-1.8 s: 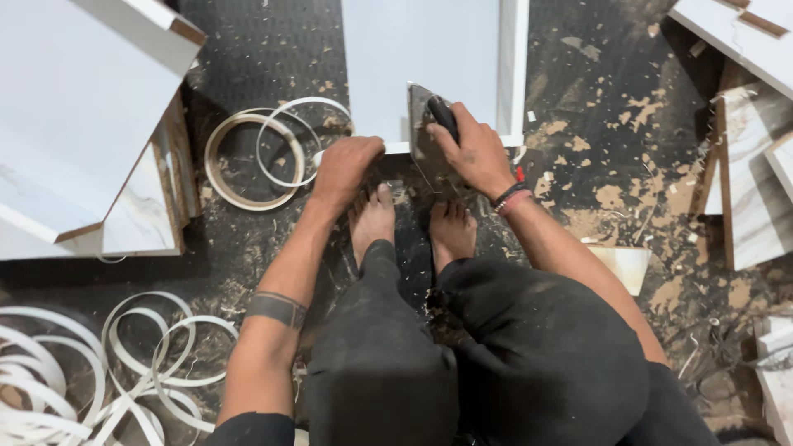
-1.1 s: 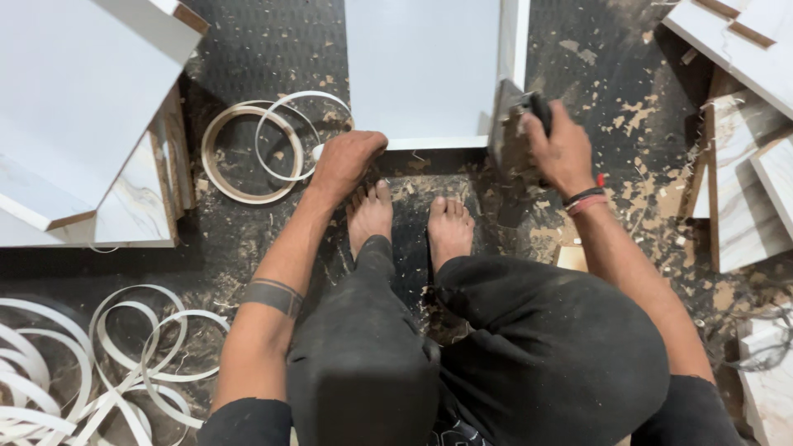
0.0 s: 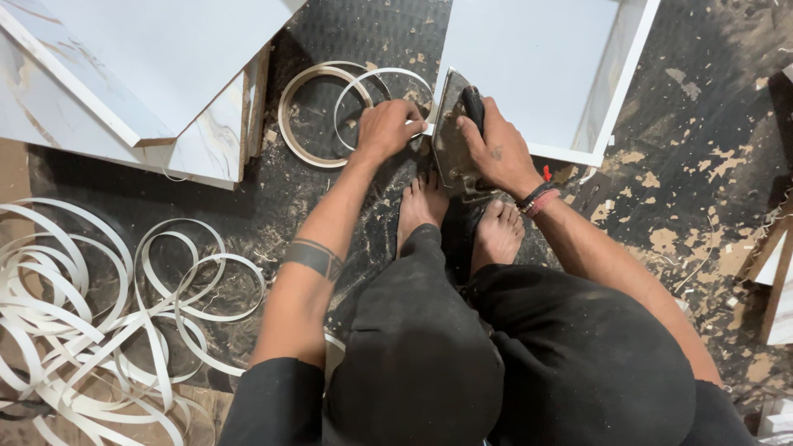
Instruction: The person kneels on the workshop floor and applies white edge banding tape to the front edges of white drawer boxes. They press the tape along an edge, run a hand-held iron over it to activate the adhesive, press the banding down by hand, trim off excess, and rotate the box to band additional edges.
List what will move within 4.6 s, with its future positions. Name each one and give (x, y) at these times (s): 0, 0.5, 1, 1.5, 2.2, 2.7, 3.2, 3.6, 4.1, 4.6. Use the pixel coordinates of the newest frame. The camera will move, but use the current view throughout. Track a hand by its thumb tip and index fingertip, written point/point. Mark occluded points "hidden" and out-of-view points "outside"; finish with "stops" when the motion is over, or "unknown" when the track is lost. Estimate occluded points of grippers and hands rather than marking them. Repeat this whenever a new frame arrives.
hand-held iron with black handle: (461, 130) (457, 155) (475, 147) (487, 148) (520, 157) (620, 172) (727, 196) (702, 194) outside outside
small coil of white edge banding tape: (332, 114) (329, 126) (338, 124) (340, 124) (352, 130) (383, 132) stops
left hand: (426, 127)/(418, 122) (425, 144)/(418, 138) (434, 139)/(429, 136) (415, 188)/(407, 182) (422, 177)/(420, 143) (505, 166)/(515, 142) (537, 168)/(546, 155) (564, 174)/(565, 158) (620, 162)/(621, 147) (625, 163)/(632, 148)
right hand: (461, 121)/(479, 116) (458, 141)/(477, 138) (473, 134)/(492, 130) (483, 133)/(501, 128) (510, 142)/(524, 133) (615, 157)/(627, 155) (730, 178)/(744, 179) (677, 173)/(681, 160) outside outside

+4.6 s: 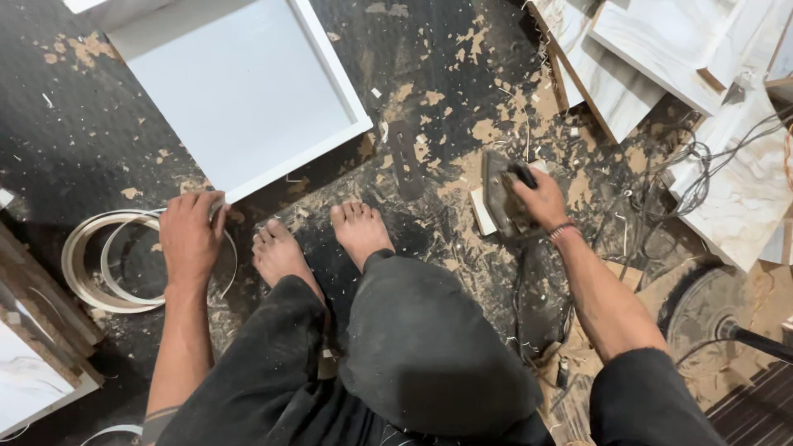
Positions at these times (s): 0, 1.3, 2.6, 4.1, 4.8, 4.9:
white drawer box with white banded edges: (235, 84) (235, 84) (235, 84) (295, 75) (232, 89) (176, 97)
left hand: (227, 209)/(220, 196) (269, 152)/(239, 129) (230, 193)/(224, 169) (204, 215)/(218, 196) (220, 264)/(227, 242) (172, 293)/(184, 262)
right hand: (514, 182)/(517, 178) (312, 97)/(305, 70) (335, 153)/(320, 101) (383, 120)/(380, 117) (334, 207)/(319, 151) (318, 219)/(273, 155)

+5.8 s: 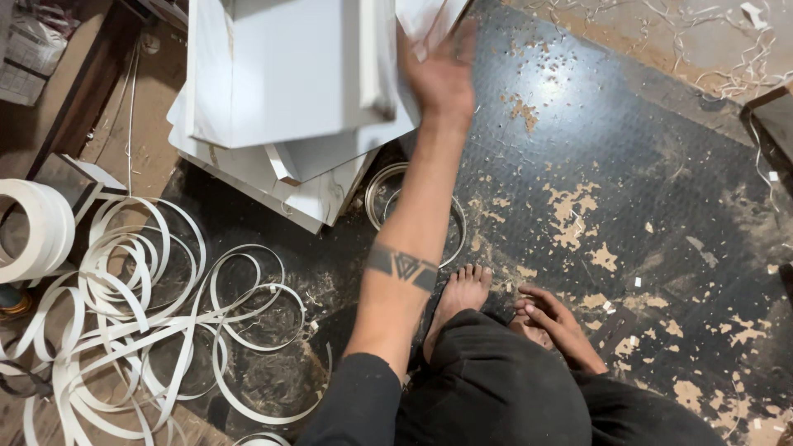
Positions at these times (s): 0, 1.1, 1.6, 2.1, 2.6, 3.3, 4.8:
white drawer box with white banded edges: (291, 62) (301, 35) (322, 66) stops
white drawer box with raw chipboard edges: hidden outside outside outside (740, 169) (626, 213) (625, 210)
left hand: (403, 25)/(418, 6) (290, 98)/(243, 82) (429, 169)/(434, 144) (548, 237)/(557, 232) (604, 188)/(642, 172) (463, 266)/(479, 253) (508, 235)/(516, 228)
right hand: (529, 306)/(519, 289) (523, 331)/(517, 320) (667, 265)/(670, 252) outside (676, 223)/(675, 199) (586, 298)/(588, 269) (658, 314)/(672, 316)

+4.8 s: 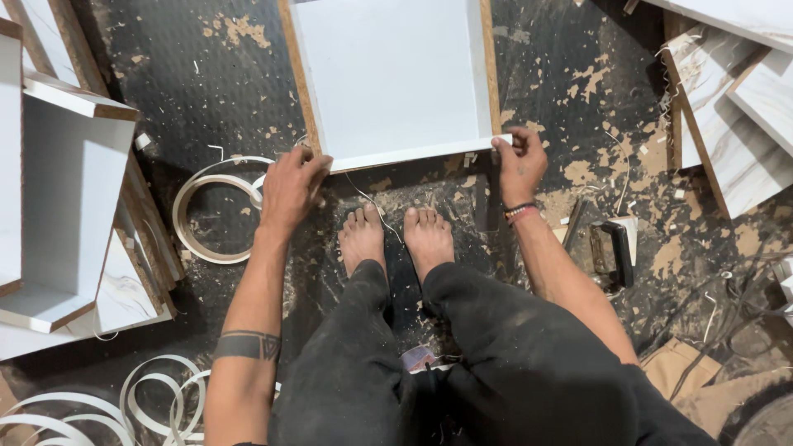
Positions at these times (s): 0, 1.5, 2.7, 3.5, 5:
hand-held iron with black handle: (605, 251) (605, 251) (507, 129) (412, 143) (503, 122)
left hand: (325, 173)/(327, 161) (407, 165)/(424, 150) (416, 158)/(427, 150) (355, 176)/(358, 167) (333, 175)/(329, 160)
right hand: (495, 133)/(509, 124) (491, 134)/(506, 122) (524, 102)/(531, 112) (404, 123)/(415, 122) (509, 89)/(513, 91)

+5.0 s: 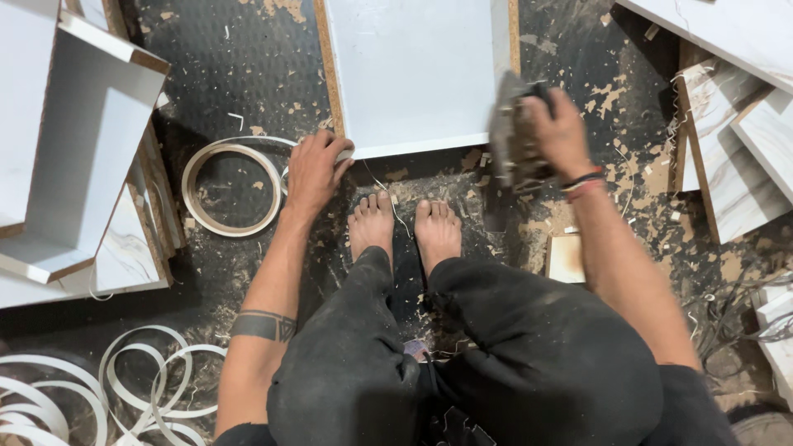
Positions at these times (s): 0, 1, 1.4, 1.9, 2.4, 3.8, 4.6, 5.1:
hand-held iron with black handle: (520, 130) (358, 149) (362, 149) (362, 150) (363, 148) (471, 134) (593, 258) (614, 250)
left hand: (351, 162)/(349, 146) (333, 154)/(328, 151) (342, 150)/(340, 149) (345, 150)/(341, 148) (340, 148)/(336, 148) (362, 164)/(362, 148) (346, 164)/(348, 150) (387, 129)/(385, 106)
right hand: (531, 98)/(533, 101) (352, 132)/(367, 126) (360, 129)/(378, 129) (359, 127)/(379, 130) (357, 128)/(377, 129) (473, 113)/(487, 115) (604, 243)/(607, 245) (406, 124)/(417, 126)

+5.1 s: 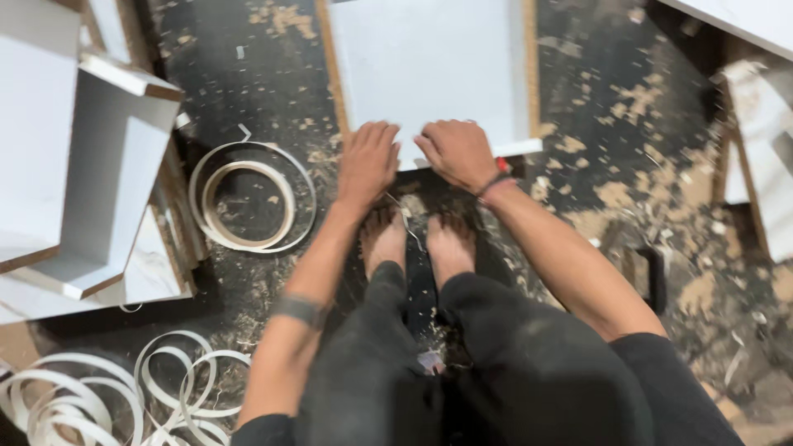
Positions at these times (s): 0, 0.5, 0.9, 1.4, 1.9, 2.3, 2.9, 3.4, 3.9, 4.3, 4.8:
white drawer box with raw chipboard edges: (431, 72) (431, 72) (431, 72) (431, 72) (431, 72) (431, 72) (420, 55) (398, 55) (411, 62) stops
small coil of white edge banding tape: (250, 202) (250, 202) (250, 202) (250, 202) (250, 202) (250, 202) (250, 202) (250, 202) (234, 210) (243, 212) (246, 210)
left hand: (398, 146)/(396, 123) (408, 132)/(391, 103) (438, 182)/(434, 140) (367, 188)/(370, 135) (393, 160)/(398, 131) (402, 177)/(398, 128) (409, 180)/(410, 138) (326, 212)/(332, 190) (332, 187)/(324, 172) (384, 197)/(377, 161) (380, 164)/(379, 147)
right hand: (417, 140)/(429, 142) (454, 123)/(464, 123) (455, 134)/(458, 120) (463, 164)/(464, 123) (423, 188)/(425, 137) (477, 163)/(491, 102) (471, 154)/(500, 103) (460, 152)/(445, 125) (472, 159)/(474, 134) (502, 163)/(487, 160) (517, 124)/(521, 118)

